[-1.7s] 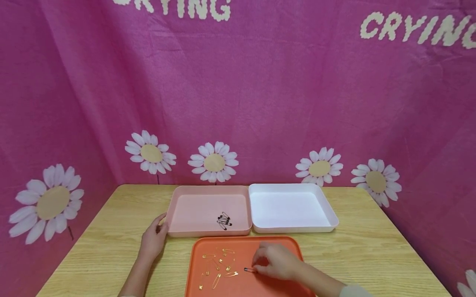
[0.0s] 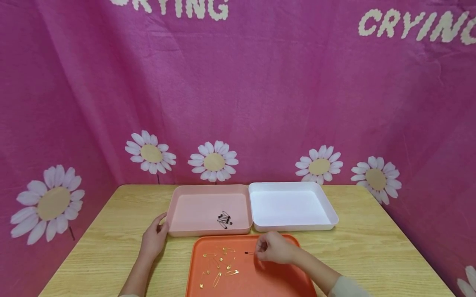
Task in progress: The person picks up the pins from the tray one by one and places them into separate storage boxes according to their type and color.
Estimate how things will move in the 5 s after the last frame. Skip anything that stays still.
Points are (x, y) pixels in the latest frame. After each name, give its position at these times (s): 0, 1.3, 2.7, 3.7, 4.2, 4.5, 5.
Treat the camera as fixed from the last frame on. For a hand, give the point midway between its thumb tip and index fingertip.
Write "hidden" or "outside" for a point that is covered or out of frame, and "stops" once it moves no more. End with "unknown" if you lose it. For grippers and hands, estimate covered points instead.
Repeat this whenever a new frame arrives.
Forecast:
black safety pin: (251, 252) (235, 216) (226, 217) stops
right hand: (260, 250) (245, 216) (233, 218) (240, 203) (261, 197) (279, 195) (314, 193)

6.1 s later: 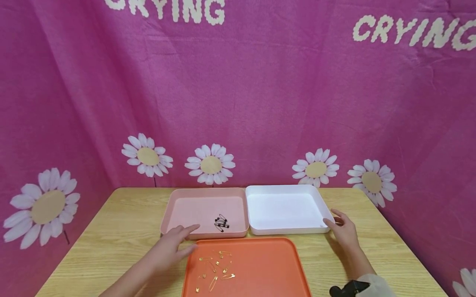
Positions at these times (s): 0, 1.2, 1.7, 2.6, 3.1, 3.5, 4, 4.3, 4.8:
gold safety pin: (198, 287) hidden hidden (210, 248) (224, 226) (236, 217) (253, 209) (259, 207) (267, 204)
left hand: (204, 232) (201, 279) (199, 276) (211, 247) (225, 224) (235, 216) (250, 208) (256, 206) (265, 204)

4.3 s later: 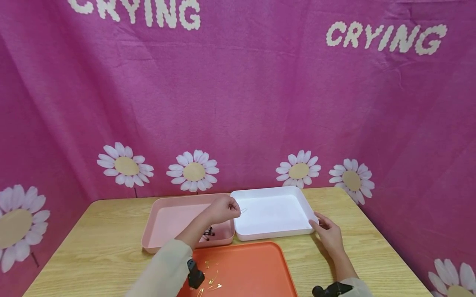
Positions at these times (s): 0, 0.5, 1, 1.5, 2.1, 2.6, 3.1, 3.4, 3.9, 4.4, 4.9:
gold safety pin: (243, 211) (252, 208) (259, 212) (257, 217) (253, 218) stops
left hand: (241, 210) (250, 208) (256, 213) (254, 216) (253, 211) (247, 214) (233, 225) (224, 231) (207, 234) (194, 248) (192, 263)

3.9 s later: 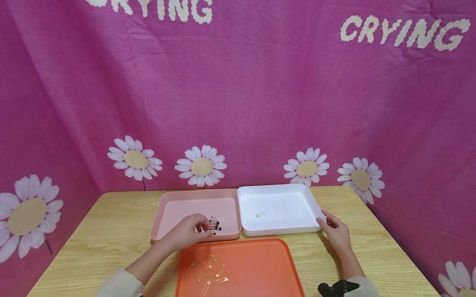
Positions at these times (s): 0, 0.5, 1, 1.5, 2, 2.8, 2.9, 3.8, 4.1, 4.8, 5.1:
gold safety pin: (196, 263) (196, 263) (196, 263) (197, 263) (198, 260) (215, 236) (219, 233) (233, 217) (237, 211) (252, 205) (256, 209)
left hand: (215, 229) (201, 242) (199, 256) (198, 259) (197, 254) (215, 232) (217, 231) (232, 215) (235, 209) (248, 207) (253, 210)

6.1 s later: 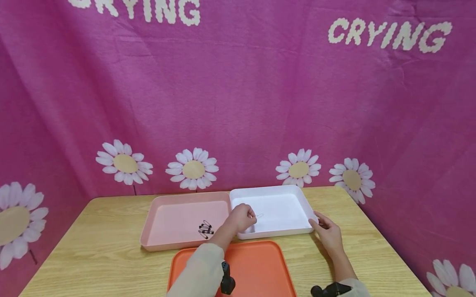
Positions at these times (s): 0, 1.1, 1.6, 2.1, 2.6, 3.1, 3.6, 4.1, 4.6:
left hand: (257, 216) (250, 211) (243, 210) (232, 211) (220, 220) (206, 233) (196, 260) (193, 274) (190, 274)

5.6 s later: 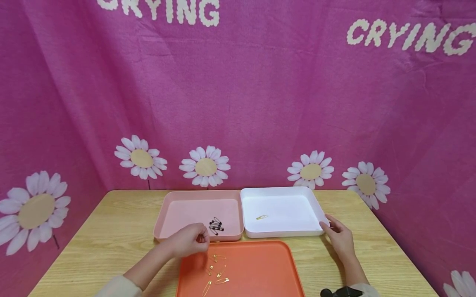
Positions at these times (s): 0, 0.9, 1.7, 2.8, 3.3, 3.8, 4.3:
gold safety pin: (213, 242) (236, 216) (257, 204) (268, 211) (269, 213) (272, 211) (268, 217)
left hand: (210, 241) (234, 217) (255, 207) (265, 213) (265, 215) (268, 212) (269, 207)

